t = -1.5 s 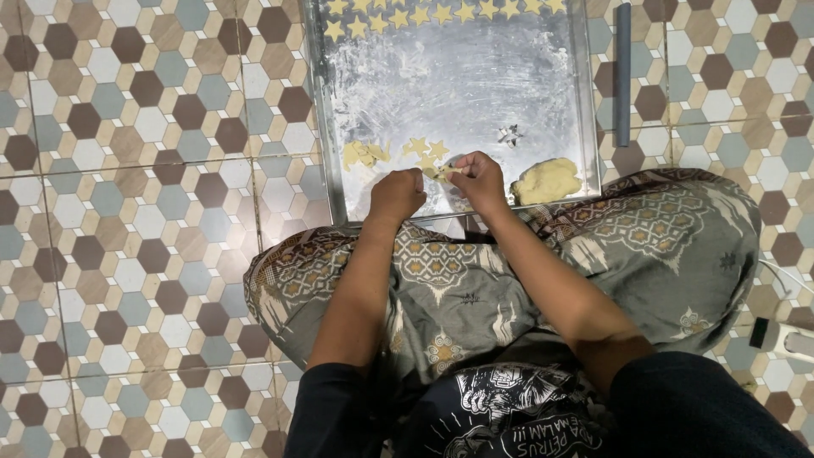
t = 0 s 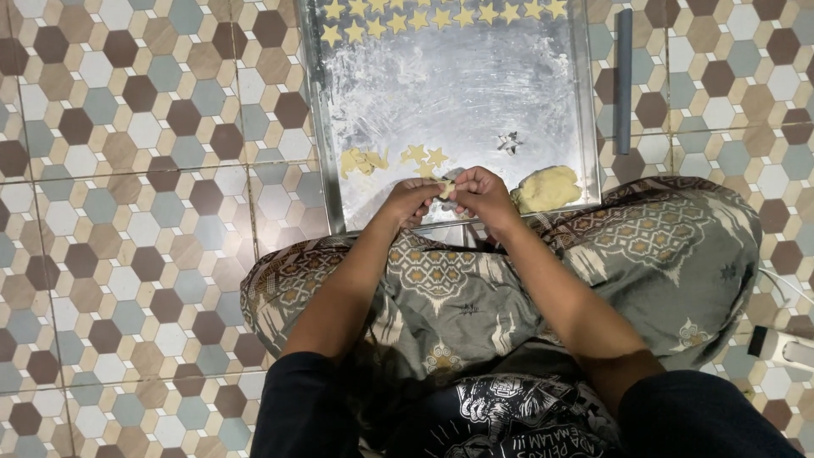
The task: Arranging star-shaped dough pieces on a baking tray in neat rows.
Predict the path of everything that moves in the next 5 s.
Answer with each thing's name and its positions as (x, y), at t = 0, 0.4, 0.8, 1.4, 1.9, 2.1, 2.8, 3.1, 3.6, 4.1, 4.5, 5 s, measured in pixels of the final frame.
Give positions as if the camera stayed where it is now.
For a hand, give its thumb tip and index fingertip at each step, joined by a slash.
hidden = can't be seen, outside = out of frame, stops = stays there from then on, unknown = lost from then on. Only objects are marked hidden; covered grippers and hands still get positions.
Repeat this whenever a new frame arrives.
star-shaped dough piece: (445, 188) (444, 188) (443, 188) (441, 193) (442, 192) (443, 192) (416, 180) (391, 162) (363, 140) (363, 136) (367, 138) (385, 130)
ragged yellow dough scrap: (448, 183) (450, 187) (448, 188) (446, 196) (446, 195) (448, 194) (445, 189) (433, 190) (437, 185) (459, 207) (466, 204) (466, 204)
left hand: (442, 188)/(437, 190) (442, 192)/(437, 195) (439, 189)/(434, 193) (438, 196)/(435, 200) (438, 195)/(433, 200) (438, 196)/(433, 200) (413, 190)/(411, 186) (392, 169)/(390, 168) (360, 143)/(366, 148) (361, 139)/(365, 142) (368, 143)/(367, 142) (390, 133)/(385, 134)
right hand: (454, 195)/(458, 184) (450, 197)/(459, 184) (449, 201)/(457, 186) (454, 207)/(451, 196) (456, 205)/(453, 201) (461, 202)/(457, 198) (466, 196)/(466, 186) (444, 199)/(446, 185) (444, 195)/(442, 194) (466, 206)/(467, 207) (507, 183)/(501, 178) (490, 190)/(486, 185)

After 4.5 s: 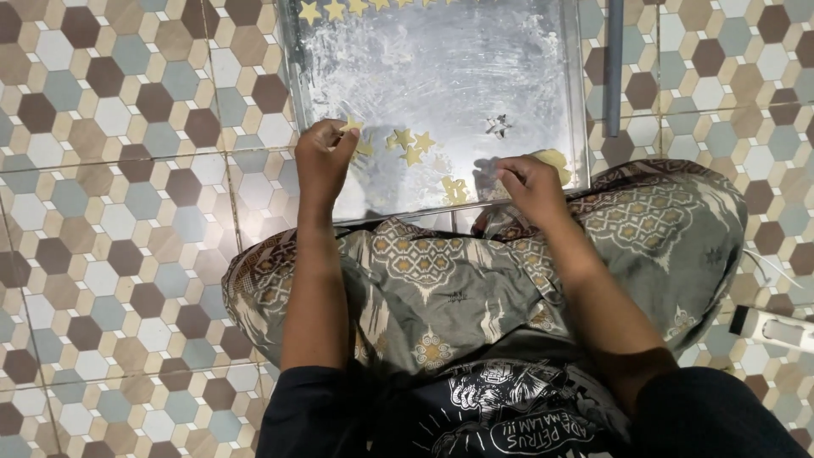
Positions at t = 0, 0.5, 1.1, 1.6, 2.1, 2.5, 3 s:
star-shaped dough piece: (352, 126) (371, 116) (439, 47) (548, 20) (540, 14) (542, 5) outside
left hand: (353, 132)/(352, 129) (377, 120)/(371, 121) (444, 52)/(436, 48) (522, 32)/(511, 13) (530, 27)/(530, 13) (534, 19)/(531, 8) (434, 71)/(431, 67)
right hand: (501, 173)/(495, 167) (484, 179)/(479, 173) (487, 164)/(479, 160) (480, 143)/(474, 145) (465, 161)/(461, 157) (465, 163)/(459, 156) (467, 152)/(469, 160)

